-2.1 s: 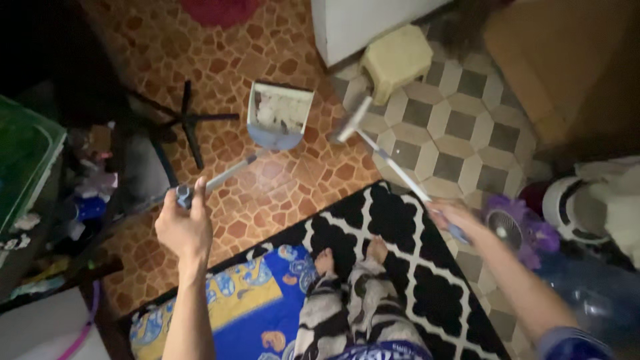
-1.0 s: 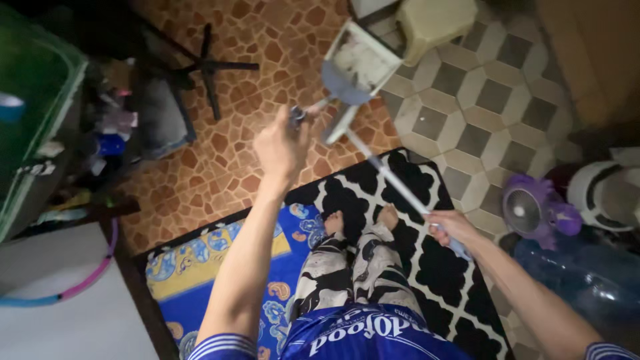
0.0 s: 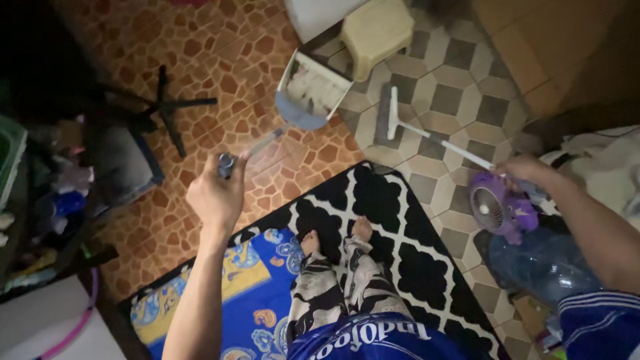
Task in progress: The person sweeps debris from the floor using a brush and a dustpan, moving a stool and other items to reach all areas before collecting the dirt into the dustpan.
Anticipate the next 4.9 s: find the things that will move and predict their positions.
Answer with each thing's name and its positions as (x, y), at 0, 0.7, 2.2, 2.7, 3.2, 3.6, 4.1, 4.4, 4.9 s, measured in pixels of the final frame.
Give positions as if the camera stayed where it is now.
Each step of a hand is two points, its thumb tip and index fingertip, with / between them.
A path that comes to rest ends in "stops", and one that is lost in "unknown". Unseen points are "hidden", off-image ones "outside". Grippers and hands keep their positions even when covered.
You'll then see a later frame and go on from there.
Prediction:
long-handled white and blue dustpan: (311, 93) (354, 107) (400, 142) (358, 136) (353, 138) (325, 140) (319, 146) (303, 155) (301, 159)
white-handled broom: (434, 139) (426, 119) (418, 159) (428, 146) (409, 157) (399, 138) (405, 154) (424, 161) (343, 177)
left hand: (245, 154)/(227, 159) (287, 151)/(273, 149) (409, 120)/(397, 112) (351, 128)/(333, 116) (346, 129)/(331, 126) (318, 129)/(302, 123) (312, 128)/(303, 122) (287, 154)/(276, 149) (292, 153)/(277, 147)
right hand: (491, 169)/(491, 176) (448, 166)/(447, 173) (449, 253)/(452, 232) (430, 211)/(433, 210) (441, 247)/(445, 226) (413, 206)/(416, 203) (443, 239)/(447, 218) (425, 220)/(429, 218) (383, 259)/(384, 238)

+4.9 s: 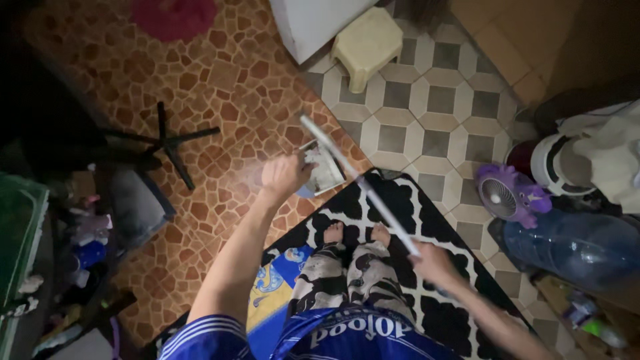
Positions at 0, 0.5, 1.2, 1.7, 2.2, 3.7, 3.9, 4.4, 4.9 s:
long-handled white and blue dustpan: (323, 170) (299, 176) (293, 181) (290, 190) (259, 199) (284, 154) (325, 130) (389, 104) (362, 106)
white-handled broom: (362, 183) (353, 178) (420, 177) (330, 187) (336, 161) (385, 147) (470, 137) (516, 141) (447, 132)
left hand: (314, 164)/(299, 161) (286, 178)/(272, 179) (274, 190)/(261, 188) (278, 189)/(263, 190) (247, 207)/(231, 213) (240, 197)/(226, 198) (269, 176)/(255, 177) (317, 146)/(304, 147) (297, 154)/(283, 157)
right hand: (412, 259)/(410, 238) (377, 230)/(387, 229) (431, 229)/(434, 226) (388, 242)/(383, 231) (373, 209)/(373, 203) (429, 222)/(431, 212) (485, 209)/(491, 208) (500, 201)/(505, 204) (478, 213)/(478, 212)

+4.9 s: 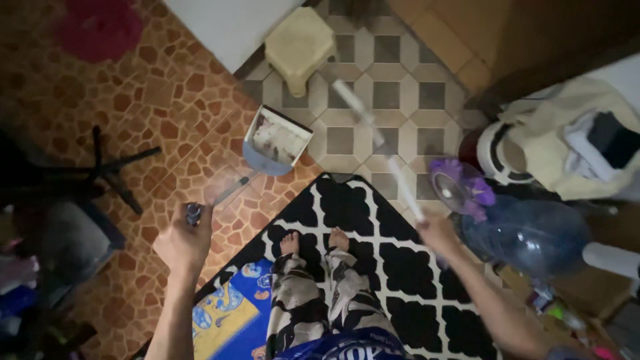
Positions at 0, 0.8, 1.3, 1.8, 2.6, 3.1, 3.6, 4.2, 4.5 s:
long-handled white and blue dustpan: (276, 142) (175, 206) (110, 314) (71, 353) (83, 341) (88, 358) (77, 350) outside outside
white-handled broom: (382, 145) (329, 164) (158, 240) (114, 266) (149, 225) (166, 240) (125, 318) (229, 210) (230, 235)
left hand: (208, 205)/(194, 210) (152, 293)/(143, 306) outside outside outside outside outside outside outside
right hand: (419, 226)/(420, 223) (381, 217)/(384, 213) (236, 255)/(248, 256) (169, 261)/(177, 262) (198, 209)/(203, 212) (228, 245)/(236, 246) (165, 293)/(166, 295) (277, 200)/(280, 205) (290, 237)/(295, 239)

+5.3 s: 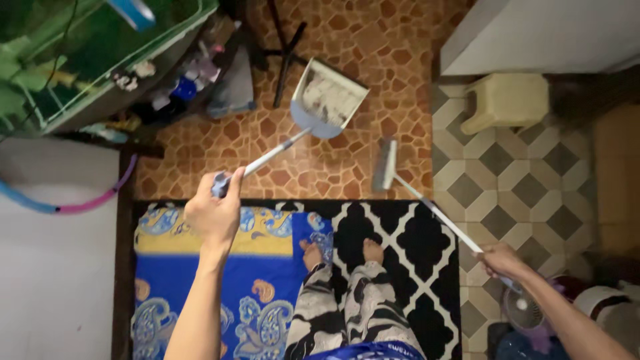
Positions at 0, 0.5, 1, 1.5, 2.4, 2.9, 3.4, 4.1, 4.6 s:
long-handled white and blue dustpan: (326, 101) (324, 69) (336, 69) (358, 40) (417, 85) (439, 103) (460, 108) (502, 107) (531, 96)
white-handled broom: (426, 203) (337, 141) (433, 170) (383, 85) (426, 198) (369, 209) (460, 218) (468, 210) (470, 155)
left hand: (238, 169)/(225, 176) (225, 164)/(212, 168) (238, 159)/(229, 166) (239, 136)/(233, 143) (288, 132)/(277, 135) (309, 147)/(295, 150) (329, 155)/(316, 159) (400, 148)/(385, 151) (396, 145)/(382, 144)
right hand: (478, 254)/(470, 252) (373, 176)/(372, 178) (464, 233)/(461, 235) (404, 123)/(404, 127) (422, 263)/(422, 258) (405, 255)/(404, 257) (480, 288)/(480, 283) (496, 276)/(494, 283) (474, 181)/(473, 192)

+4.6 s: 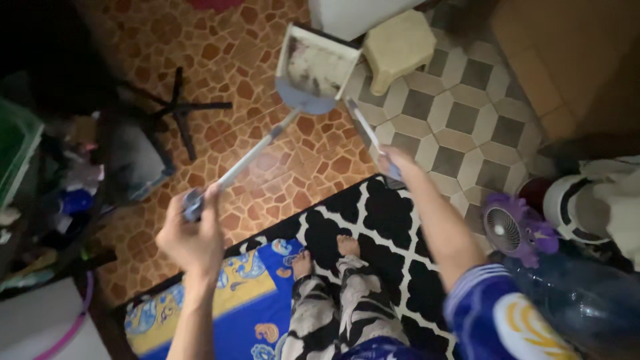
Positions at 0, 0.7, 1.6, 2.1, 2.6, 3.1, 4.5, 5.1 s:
long-handled white and blue dustpan: (315, 71) (294, 111) (351, 129) (377, 153) (377, 152) (371, 177) (314, 176) (308, 177)
white-handled broom: (362, 122) (404, 190) (458, 170) (522, 132) (480, 158) (397, 191) (426, 170) (409, 167)
left hand: (211, 187)/(201, 191) (192, 209)/(183, 216) (257, 191)/(243, 193) (329, 171)/(313, 169) (360, 150)/(345, 143) (388, 143)/(373, 138) (305, 175)/(286, 177) (295, 177)/(279, 176)
right hand: (379, 143)/(383, 154) (435, 255)/(434, 248) (505, 226)/(505, 231) (534, 219)/(541, 211) (474, 222)/(474, 221) (436, 305)/(440, 285) (436, 229)/(439, 224) (443, 243)/(448, 234)

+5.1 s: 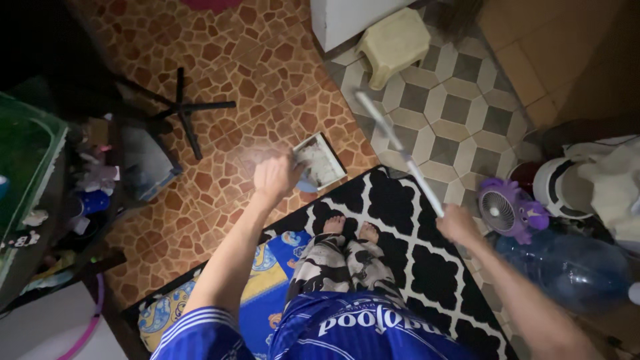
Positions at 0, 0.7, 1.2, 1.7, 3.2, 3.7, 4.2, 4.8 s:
long-handled white and blue dustpan: (317, 164) (298, 178) (272, 173) (271, 184) (283, 182) stops
white-handled broom: (406, 157) (339, 171) (329, 157) (335, 144) (376, 162) (377, 154) (390, 96) (397, 131)
left hand: (306, 165)/(289, 164) (293, 173)/(278, 171) (268, 173)/(251, 177) (262, 165)/(250, 164) (263, 162)/(253, 162) (269, 163)/(255, 165) (272, 159)/(258, 161) (273, 164)/(257, 168)
right hand: (439, 225)/(442, 218) (386, 223)/(384, 217) (373, 196)/(374, 194) (414, 178)/(414, 180) (424, 194)/(427, 196) (441, 181)/(438, 183) (488, 159)/(479, 146) (462, 177)/(458, 174)

